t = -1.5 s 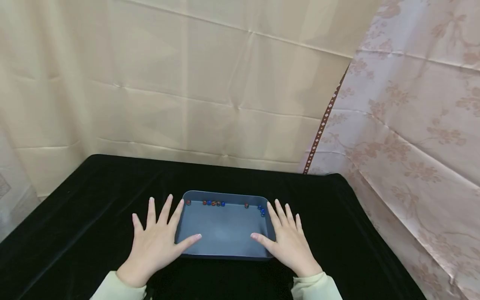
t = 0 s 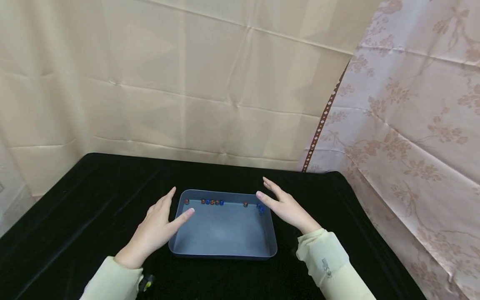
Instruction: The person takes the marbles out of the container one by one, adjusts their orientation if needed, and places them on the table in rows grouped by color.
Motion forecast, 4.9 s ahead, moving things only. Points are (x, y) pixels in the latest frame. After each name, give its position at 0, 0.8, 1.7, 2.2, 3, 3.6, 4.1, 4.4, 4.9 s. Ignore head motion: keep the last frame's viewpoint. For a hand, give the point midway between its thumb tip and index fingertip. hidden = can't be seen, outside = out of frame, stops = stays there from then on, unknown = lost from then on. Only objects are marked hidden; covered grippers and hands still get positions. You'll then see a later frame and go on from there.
left hand: (184, 197) (181, 200) (180, 206) (180, 209) (179, 212) stops
right hand: (262, 184) (261, 181) (256, 178) (253, 184) (249, 189) (249, 192) (247, 198) (245, 202) (245, 204)

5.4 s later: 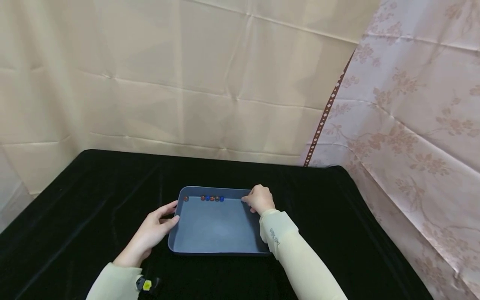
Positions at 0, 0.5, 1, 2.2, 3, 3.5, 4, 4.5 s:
amber glass marble: (246, 202) (246, 203) (245, 201) (244, 192) (242, 192) (234, 202) (224, 218) (215, 241)
right hand: (245, 203) (246, 204) (245, 202) (244, 192) (242, 192) (234, 203) (224, 219) (215, 243)

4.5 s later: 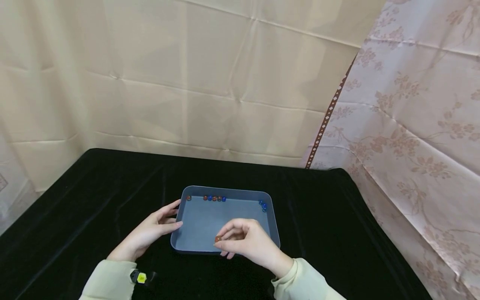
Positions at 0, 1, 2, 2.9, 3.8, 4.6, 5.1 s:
amber glass marble: (217, 239) (208, 266) (204, 275) (203, 276) stops
right hand: (218, 241) (208, 268) (204, 278) (203, 278) (202, 282) (202, 281) (205, 274)

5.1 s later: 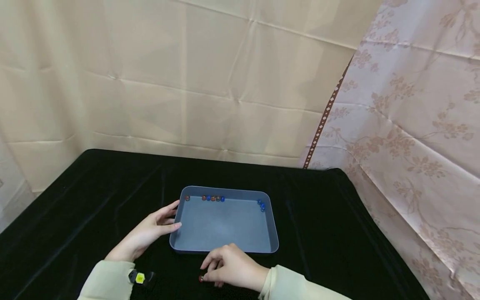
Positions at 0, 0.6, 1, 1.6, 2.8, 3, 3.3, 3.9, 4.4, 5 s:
right hand: (204, 274) (214, 248) (218, 241) (220, 225) (251, 193) (255, 192) (259, 195) (265, 202) (265, 207) (264, 210)

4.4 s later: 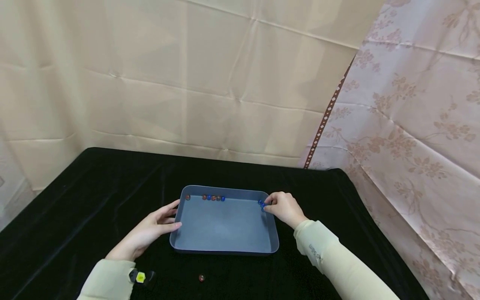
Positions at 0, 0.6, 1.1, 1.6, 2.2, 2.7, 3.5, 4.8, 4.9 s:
right hand: (265, 206) (264, 210) (263, 210) (263, 210) (263, 211) (265, 210) (267, 207) (257, 214) (257, 215)

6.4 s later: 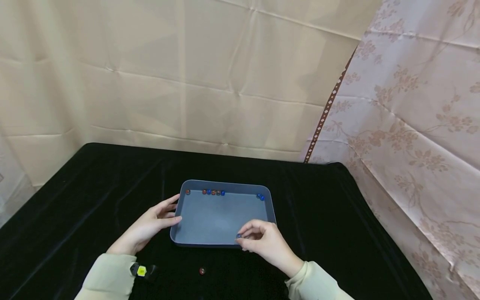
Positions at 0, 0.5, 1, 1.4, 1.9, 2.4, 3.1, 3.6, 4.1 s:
blue glass marble: (239, 236) (230, 244) (223, 254) (214, 266) (208, 273) (203, 280) (201, 285) stops
right hand: (238, 238) (231, 246) (223, 256) (215, 268) (208, 276) (203, 282) (201, 287) stops

